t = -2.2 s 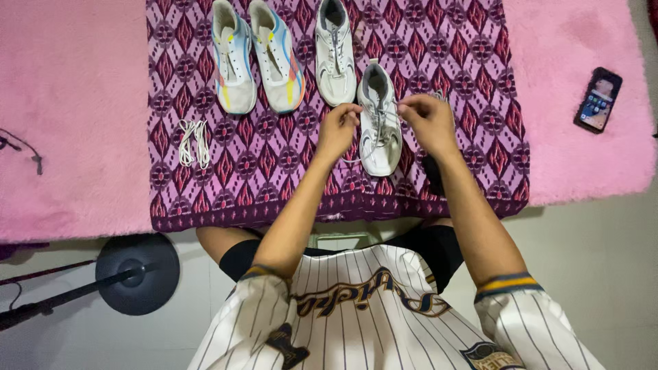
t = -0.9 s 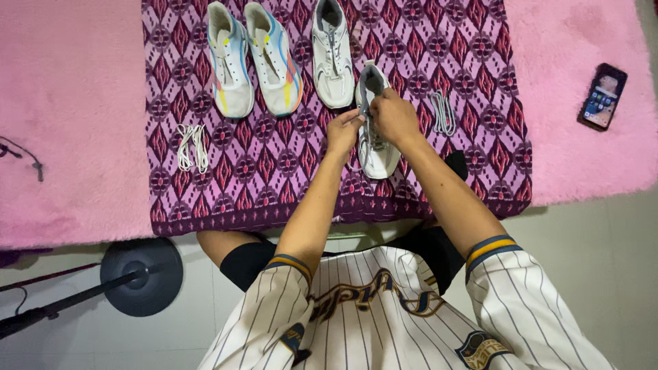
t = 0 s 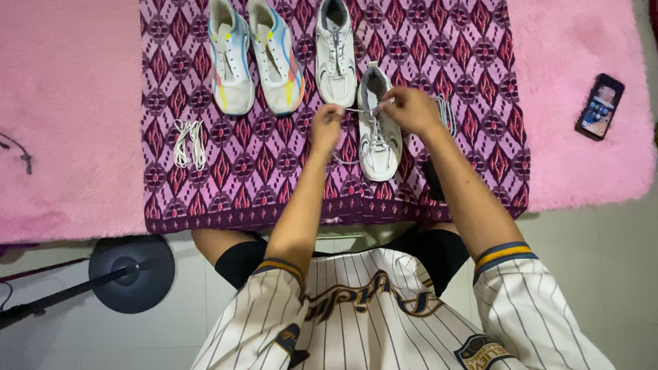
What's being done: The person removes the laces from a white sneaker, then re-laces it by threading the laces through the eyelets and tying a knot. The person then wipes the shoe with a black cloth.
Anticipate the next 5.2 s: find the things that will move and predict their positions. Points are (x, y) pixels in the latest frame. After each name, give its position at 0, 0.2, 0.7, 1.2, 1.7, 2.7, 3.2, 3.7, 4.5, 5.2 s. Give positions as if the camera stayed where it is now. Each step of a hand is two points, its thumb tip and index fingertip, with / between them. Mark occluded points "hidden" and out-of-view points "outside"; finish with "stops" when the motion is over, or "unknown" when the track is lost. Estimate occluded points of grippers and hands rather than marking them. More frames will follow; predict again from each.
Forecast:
gray shoelace: (370, 121) (365, 119) (357, 119) (362, 127) (366, 123) (378, 127) (379, 126) (378, 127) (382, 127) (385, 127)
left hand: (342, 110)/(341, 109) (309, 112)/(309, 112) (228, 139)/(227, 137) (261, 143)/(258, 133) (288, 140)/(291, 139) (375, 112)/(372, 108) (376, 110)/(376, 105) (375, 110)/(373, 104) (381, 113)/(384, 109) (384, 113)/(386, 107)
right hand: (381, 110)/(386, 106) (390, 94)/(385, 91) (384, 115)/(379, 102) (391, 116)/(379, 92) (390, 118)/(380, 96) (388, 117)/(381, 104) (388, 122)/(383, 107) (386, 117)/(385, 110) (389, 117)/(394, 109) (390, 114)/(385, 114)

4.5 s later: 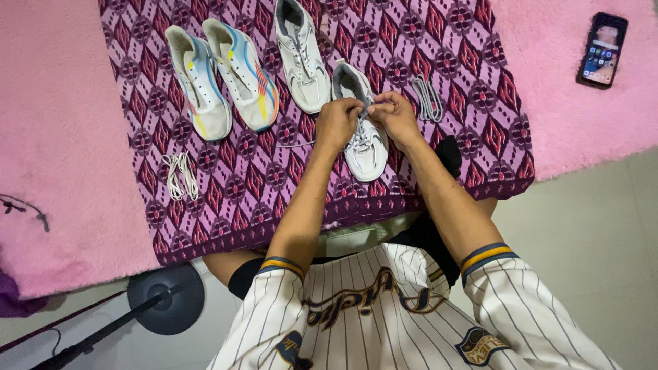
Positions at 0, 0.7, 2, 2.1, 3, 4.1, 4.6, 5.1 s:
gray shoelace: (363, 122) (365, 122) (374, 110) (370, 116) (366, 119) (361, 148) (369, 125) (367, 125)
left hand: (359, 109)/(361, 104) (362, 108)/(363, 102) (352, 113)/(350, 88) (346, 115)/(336, 87) (323, 120)/(321, 119) (307, 127)/(307, 118) (363, 45)/(355, 36) (383, 34)/(358, 25)
right hand: (371, 109)/(375, 100) (371, 106)/(366, 107) (547, 65)/(542, 70) (498, 88)/(495, 91) (402, 102)/(406, 99) (428, 85)/(424, 85) (408, 29)/(393, 29) (378, 42)/(371, 43)

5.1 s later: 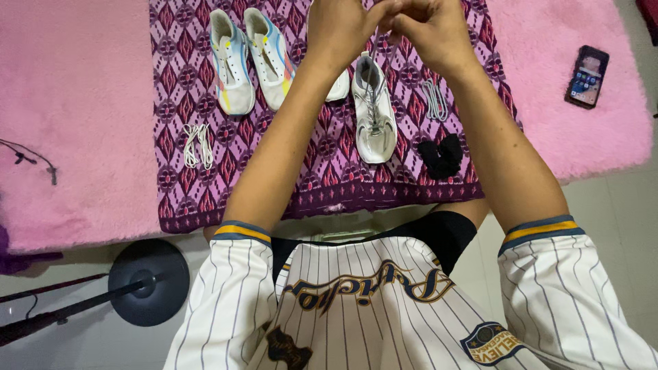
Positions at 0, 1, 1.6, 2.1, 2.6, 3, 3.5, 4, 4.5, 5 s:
gray shoelace: (372, 87) (372, 81) (373, 73) (373, 80) (370, 97) (369, 102) (371, 100) (370, 100) (368, 105) (370, 100)
left hand: (396, 1)/outside outside/(386, 10) outside/(381, 5) (313, 0)/(311, 4) (238, 73)/(240, 76) (248, 120)/(248, 120) (312, 103)/(307, 103) (366, 95)/(361, 88) (359, 98)/(354, 99) (343, 99)/(348, 100)
right hand: (390, 14)/(384, 14) (390, 15)/(394, 10) outside (413, 83)/(420, 89) (490, 102)/(495, 106) (488, 88)/(496, 95) (415, 91)/(417, 84) (375, 96)/(378, 92) (375, 100)/(380, 104) (399, 95)/(393, 97)

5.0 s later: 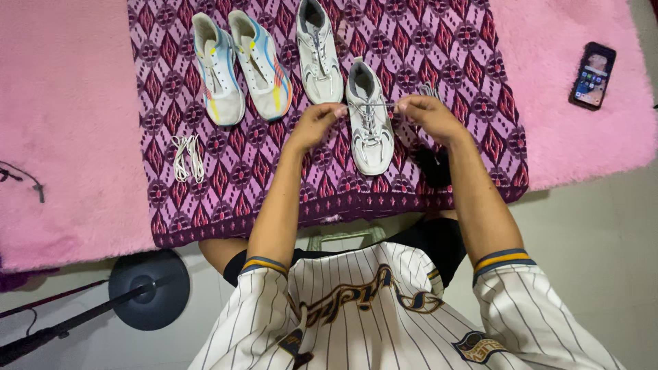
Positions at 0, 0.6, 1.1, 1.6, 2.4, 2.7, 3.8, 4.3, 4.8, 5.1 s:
left hand: (340, 112)/(345, 111) (352, 84)/(358, 75) (345, 89)/(346, 77) (361, 97)/(363, 91) (363, 99)/(366, 93) (369, 99)/(372, 92) (362, 94)/(358, 90) (367, 87)/(367, 93) (372, 86)/(372, 93) (351, 80)/(355, 86)
right hand: (399, 106)/(392, 108) (383, 80)/(377, 78) (387, 84)/(381, 77) (380, 88)/(376, 89) (382, 92)/(380, 88) (374, 99)/(370, 96) (380, 99)/(378, 94) (380, 99)/(387, 96) (376, 98)/(374, 91) (382, 110)/(382, 107)

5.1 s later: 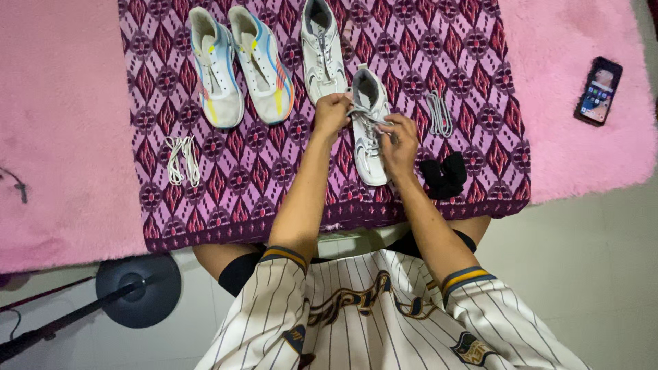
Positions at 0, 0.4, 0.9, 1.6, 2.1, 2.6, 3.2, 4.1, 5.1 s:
left hand: (350, 95)/(354, 101) (339, 96)/(342, 100) (352, 107)/(358, 112) (340, 118)/(341, 118) (358, 121)/(359, 111) (356, 120)/(357, 116) (361, 120)/(360, 123) (335, 112)/(341, 113) (335, 127)/(333, 125)
right hand: (382, 130)/(382, 128) (388, 130)/(391, 133) (392, 117)/(394, 125) (402, 110)/(406, 110) (372, 126)/(379, 119) (382, 112)/(381, 116) (376, 116)/(382, 121) (397, 104)/(392, 116) (415, 112)/(415, 113)

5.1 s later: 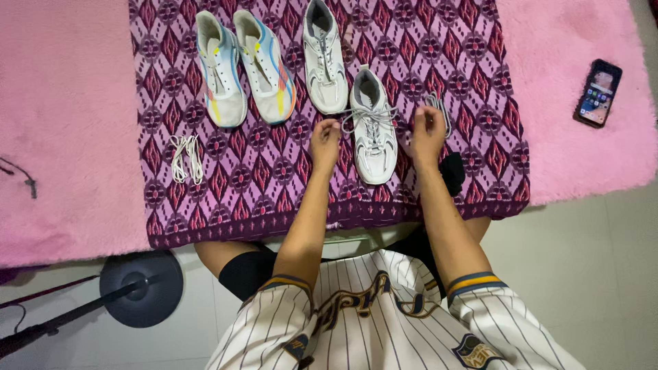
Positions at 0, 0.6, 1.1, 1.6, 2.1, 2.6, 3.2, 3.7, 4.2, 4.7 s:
white and gray sneaker: (373, 128) (374, 123) (379, 112) (381, 109) (380, 112) (376, 74) (362, 47) (357, 39) stops
left hand: (337, 126)/(336, 124) (355, 121)/(351, 110) (360, 122)/(357, 109) (370, 124)/(360, 109) (370, 124)/(362, 109) (363, 97)/(353, 78) (354, 74)/(342, 54) (336, 115)/(333, 99) (284, 70)/(285, 59) (288, 61)/(292, 52)
right hand: (418, 111)/(418, 112) (399, 118)/(395, 109) (403, 116)/(400, 106) (401, 120)/(402, 112) (398, 119)/(400, 110) (396, 84)/(397, 75) (377, 63)/(381, 53) (385, 110)/(390, 100) (331, 67)/(332, 56) (330, 51)/(326, 43)

